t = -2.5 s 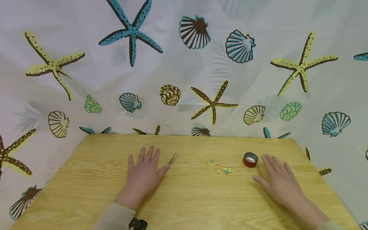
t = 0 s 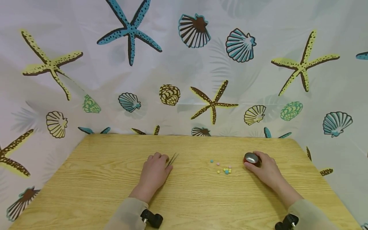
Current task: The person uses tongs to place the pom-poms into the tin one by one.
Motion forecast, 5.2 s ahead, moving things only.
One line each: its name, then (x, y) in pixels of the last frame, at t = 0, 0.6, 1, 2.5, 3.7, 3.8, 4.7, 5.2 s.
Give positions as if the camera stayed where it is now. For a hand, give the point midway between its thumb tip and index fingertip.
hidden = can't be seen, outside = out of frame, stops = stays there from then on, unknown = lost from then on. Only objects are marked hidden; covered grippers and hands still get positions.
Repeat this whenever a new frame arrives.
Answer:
metal tweezers: (172, 160) (172, 160) (171, 160) (172, 163) (201, 155) (201, 155) (202, 158) (202, 160)
small round red tin: (251, 160) (248, 159) (248, 159) (244, 160) (239, 161) stops
left hand: (163, 158) (162, 159) (162, 159) (164, 160) (188, 152) (189, 152) (190, 155) (189, 157)
right hand: (233, 153) (230, 154) (229, 154) (226, 154) (222, 155) stops

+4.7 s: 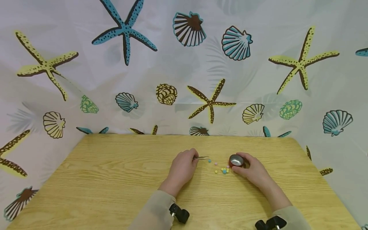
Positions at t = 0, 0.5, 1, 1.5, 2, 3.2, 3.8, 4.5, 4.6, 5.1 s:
metal tweezers: (200, 158) (200, 160) (199, 159) (201, 155) (216, 154) (223, 158) (206, 156) (206, 161) stops
small blue pom-pom: (209, 161) (209, 161) (209, 160) (211, 155) (226, 155) hidden hidden hidden hidden hidden
left hand: (187, 155) (187, 156) (186, 156) (189, 152) (201, 152) (206, 154) (192, 153) (192, 158) stops

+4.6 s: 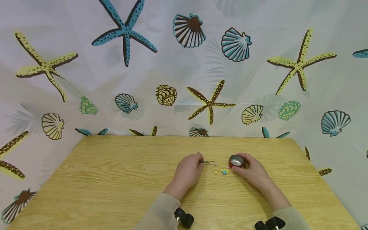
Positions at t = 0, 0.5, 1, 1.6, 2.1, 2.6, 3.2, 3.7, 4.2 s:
metal tweezers: (206, 162) (206, 163) (205, 161) (206, 162) (206, 163) (205, 162) (216, 157) (226, 157) (227, 159)
small pink pom-pom: (216, 165) (216, 165) (216, 165) (216, 165) (216, 165) (214, 164) (226, 157) (235, 157) hidden
left hand: (192, 159) (192, 160) (192, 158) (193, 159) (192, 159) (191, 159) (202, 154) (210, 154) (211, 156)

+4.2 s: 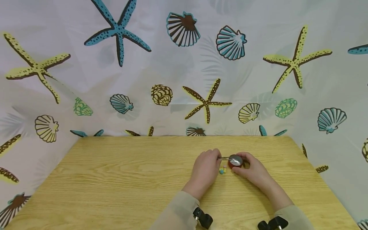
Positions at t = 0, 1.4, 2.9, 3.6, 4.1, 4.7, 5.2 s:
metal tweezers: (224, 158) (204, 168) (217, 157) (224, 158) (222, 158) (216, 161) (216, 163)
small yellow pom-pom: (213, 172) (213, 172) (227, 157) (233, 160) hidden hidden hidden
left hand: (208, 155) (190, 164) (202, 154) (207, 155) (206, 154) (201, 157) (201, 159)

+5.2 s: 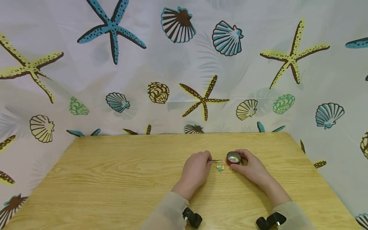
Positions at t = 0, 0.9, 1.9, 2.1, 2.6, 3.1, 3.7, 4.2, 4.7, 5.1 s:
metal tweezers: (214, 161) (214, 161) (221, 153) (222, 154) (223, 156) (214, 156) (209, 164) stops
small pink pom-pom: (223, 164) (223, 164) (231, 153) (232, 155) hidden hidden hidden hidden hidden hidden
left hand: (199, 157) (198, 157) (205, 150) (206, 151) (207, 153) (199, 153) (194, 160) stops

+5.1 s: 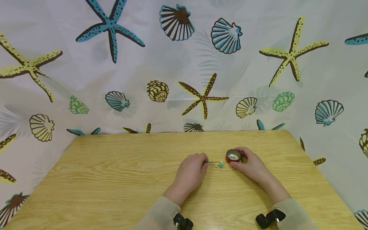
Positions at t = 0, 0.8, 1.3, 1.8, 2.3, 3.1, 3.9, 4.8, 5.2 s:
metal tweezers: (211, 163) (211, 165) (209, 161) (212, 155) (219, 152) (221, 154) (217, 154) (212, 160) (212, 162)
large blue pom-pom: (221, 165) (222, 168) (220, 164) (223, 156) (230, 153) (230, 156) stops
left hand: (196, 159) (196, 161) (194, 158) (197, 152) (204, 149) (204, 151) (200, 151) (197, 157) (196, 158)

